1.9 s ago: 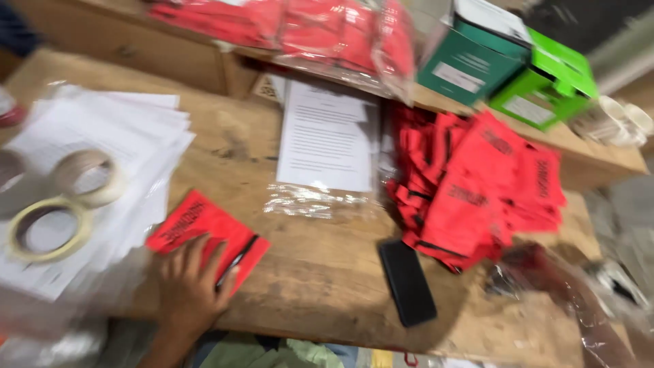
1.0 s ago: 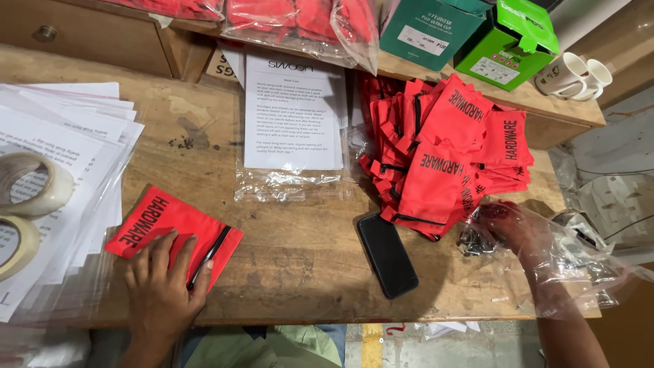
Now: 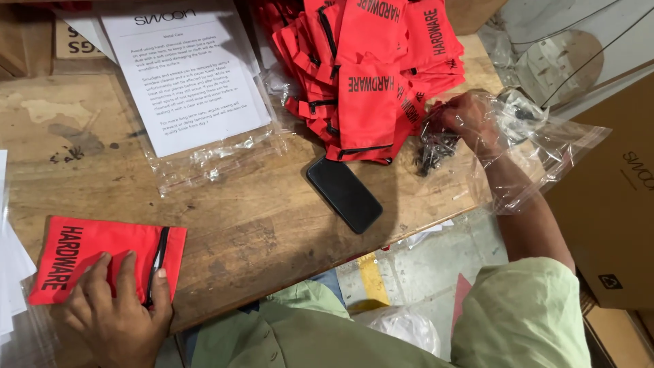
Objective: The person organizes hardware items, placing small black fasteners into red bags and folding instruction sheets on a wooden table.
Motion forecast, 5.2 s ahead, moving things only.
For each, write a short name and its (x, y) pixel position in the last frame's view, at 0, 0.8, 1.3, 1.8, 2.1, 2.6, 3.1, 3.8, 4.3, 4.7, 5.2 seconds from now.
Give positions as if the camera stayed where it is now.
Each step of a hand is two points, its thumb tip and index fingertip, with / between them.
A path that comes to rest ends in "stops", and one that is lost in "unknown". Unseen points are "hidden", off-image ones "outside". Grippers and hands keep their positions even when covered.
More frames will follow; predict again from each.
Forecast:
red HARDWARE zipper pouch: (108, 262) (108, 262) (108, 262) (108, 262) (108, 262) (108, 262) (108, 262) (129, 259) (146, 255) (158, 240) (171, 170)
bunch of black hex keys: (450, 118) (513, 92) (463, 72) (393, 43) (267, 147) (250, 186) (256, 181) stops
large clear zip bag: (511, 148) (520, 104) (449, 133) stops
left hand: (157, 273)/(131, 265) (156, 277)/(131, 270) (157, 278)/(133, 268) (176, 267)/(143, 249) (182, 266)/(149, 248) (181, 269)/(150, 249) (182, 272)/(150, 252) (169, 268)/(162, 270) (162, 269)/(152, 269) (172, 266)/(163, 268) (193, 281)/(147, 257)
right hand: (447, 115)/(449, 110) (527, 82)/(518, 83) unknown

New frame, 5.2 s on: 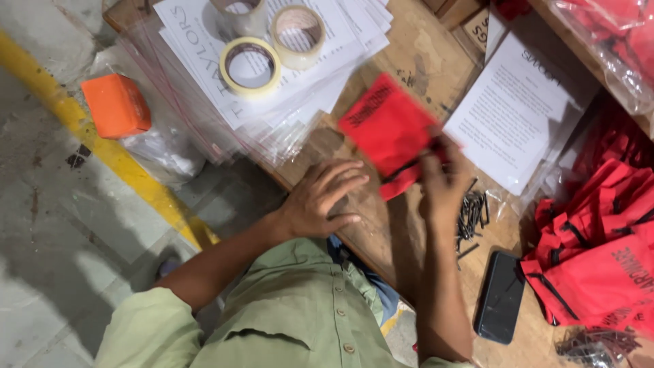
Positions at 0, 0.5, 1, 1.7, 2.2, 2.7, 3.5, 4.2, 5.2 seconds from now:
red HARDWARE zipper pouch: (395, 131) (410, 25) outside outside outside (380, 139) stops
left hand: (359, 220)/(363, 177) (351, 214)/(360, 185) (350, 211)/(357, 188) (346, 208)/(352, 188) (346, 208)/(353, 191) (346, 204)/(352, 186) (313, 193)/(311, 182) (309, 189)/(310, 179) (364, 221)/(366, 208)
right hand: (426, 155)/(430, 132) (449, 27)/outside outside outside outside (420, 116)/(438, 62) outside outside (649, 363)/(649, 353)

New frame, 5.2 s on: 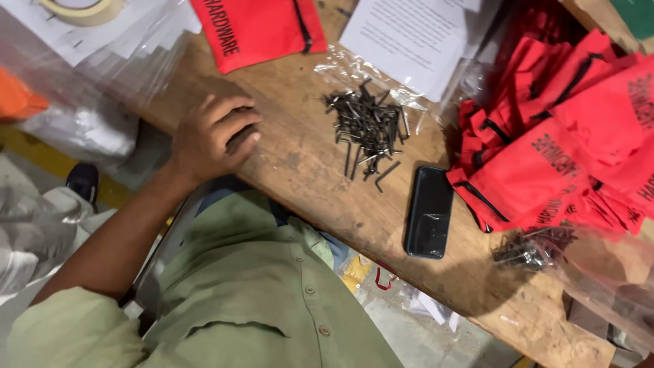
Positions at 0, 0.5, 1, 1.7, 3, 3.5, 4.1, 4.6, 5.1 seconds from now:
handful of small black screws: hidden hidden hidden hidden (284, 100) (284, 99) (283, 103) (277, 91) (273, 148)
left hand: (256, 136)/(255, 120) (256, 139)/(254, 123) (259, 135)/(261, 114) (277, 135)/(267, 97) (280, 128)/(290, 111) (276, 124)/(288, 107) (289, 119)/(285, 110) (263, 121)/(265, 116) (238, 115)/(288, 122)

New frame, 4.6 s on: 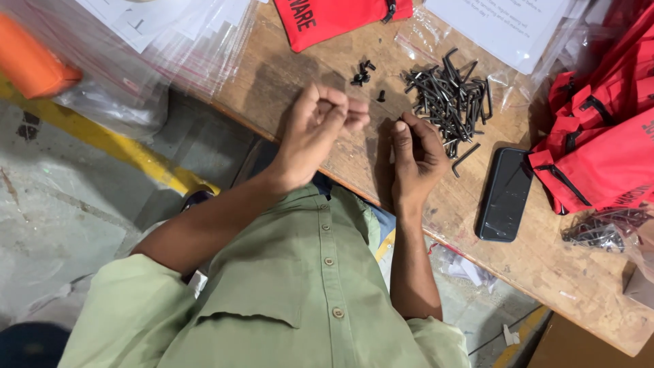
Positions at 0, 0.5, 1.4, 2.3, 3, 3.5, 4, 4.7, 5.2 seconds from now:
red HARDWARE zipper pouch: (340, 11) (340, 11) (340, 11) (340, 11) (340, 11) (340, 11) (340, 11) (340, 11) outside
handful of small black screws: (363, 73) (348, 134) (339, 134) (345, 132) (342, 130) (344, 130) (347, 129) (399, 113) (437, 101)
left hand: (344, 105)/(345, 99) (318, 96)/(365, 106) (297, 94)/(358, 104) (302, 91)/(366, 103) (301, 92)/(363, 103) (302, 92)/(363, 104) (302, 92)/(363, 103) (406, 138)/(431, 103) outside
right hand: (399, 128)/(402, 119) (390, 109)/(394, 100) (376, 90)/(375, 77) (384, 80)/(383, 58) (384, 82)/(377, 61) (388, 106)/(386, 101) (398, 122)/(399, 106) (415, 123)/(391, 102) (467, 85)/(443, 67)

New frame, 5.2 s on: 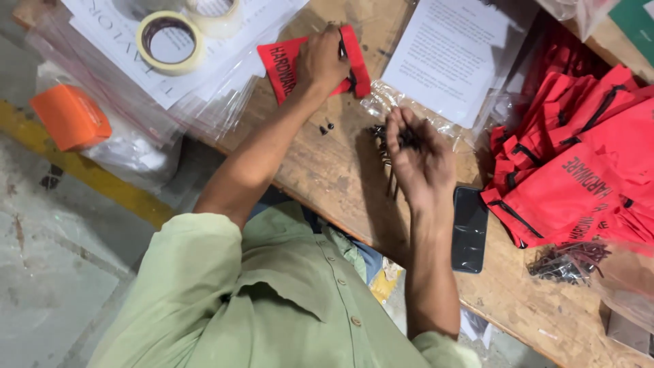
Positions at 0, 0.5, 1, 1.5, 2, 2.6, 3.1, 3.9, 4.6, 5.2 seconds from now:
red HARDWARE zipper pouch: (312, 66) (328, 78) (353, 88) (356, 62) (341, 64) (327, 60) (325, 68) outside stops
red HARDWARE zipper pouch: (557, 194) (557, 194) (557, 194) (557, 194) (557, 194) (557, 194) (557, 194) (557, 194) (557, 194) outside
handful of small black screws: (411, 137) (366, 81) hidden hidden hidden hidden hidden hidden hidden hidden
left hand: (342, 56)/(335, 33) (354, 73)/(363, 60) (345, 75)/(355, 48) (342, 53)/(345, 32) (344, 93)/(334, 72) (333, 85)/(323, 63) (332, 101)/(316, 67) (315, 124)/(317, 106) (325, 122)/(328, 110) (322, 117)/(324, 104)
right hand: (432, 122)/(411, 110) (389, 46)/(359, 63) (407, 31)/(338, 63) (347, 98)/(367, 61) (344, 89)/(350, 71) (345, 96)/(346, 80) (376, 34)/(384, 37) outside (606, 152)/outside outside

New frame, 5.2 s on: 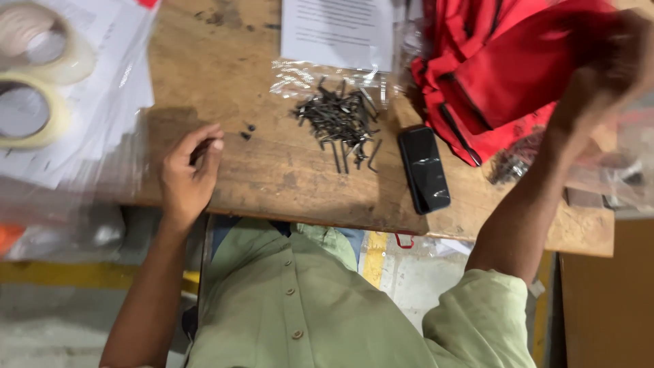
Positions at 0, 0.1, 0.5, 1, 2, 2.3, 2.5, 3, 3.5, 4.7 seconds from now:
red HARDWARE zipper pouch: (531, 66) (490, 70) (180, 101) (186, 116) (183, 117) (182, 112) (177, 111) (181, 106) (176, 103) (172, 107)
small clear plastic bag: hidden hidden hidden (301, 89) (377, 96) (385, 98) (385, 86) (377, 81) (390, 54) (359, 35)
left hand: (216, 142)/(213, 127) (205, 140)/(202, 121) (190, 145)/(129, 110) (200, 144)/(188, 129) (196, 146)/(182, 131) (195, 143)/(181, 126) (193, 142)/(179, 126) (192, 140)/(177, 122) (190, 138)/(174, 119) (184, 139)/(170, 121)
right hand: (595, 56)/(588, 34) (565, 25)/(554, 11) (186, 43)/(164, 27) (349, 98)/(334, 96) (405, 75)/(402, 61) (393, 92)/(392, 72) (379, 96)/(382, 73) (382, 90)/(378, 64) (388, 52)/(391, 48) (350, 66)/(337, 26)

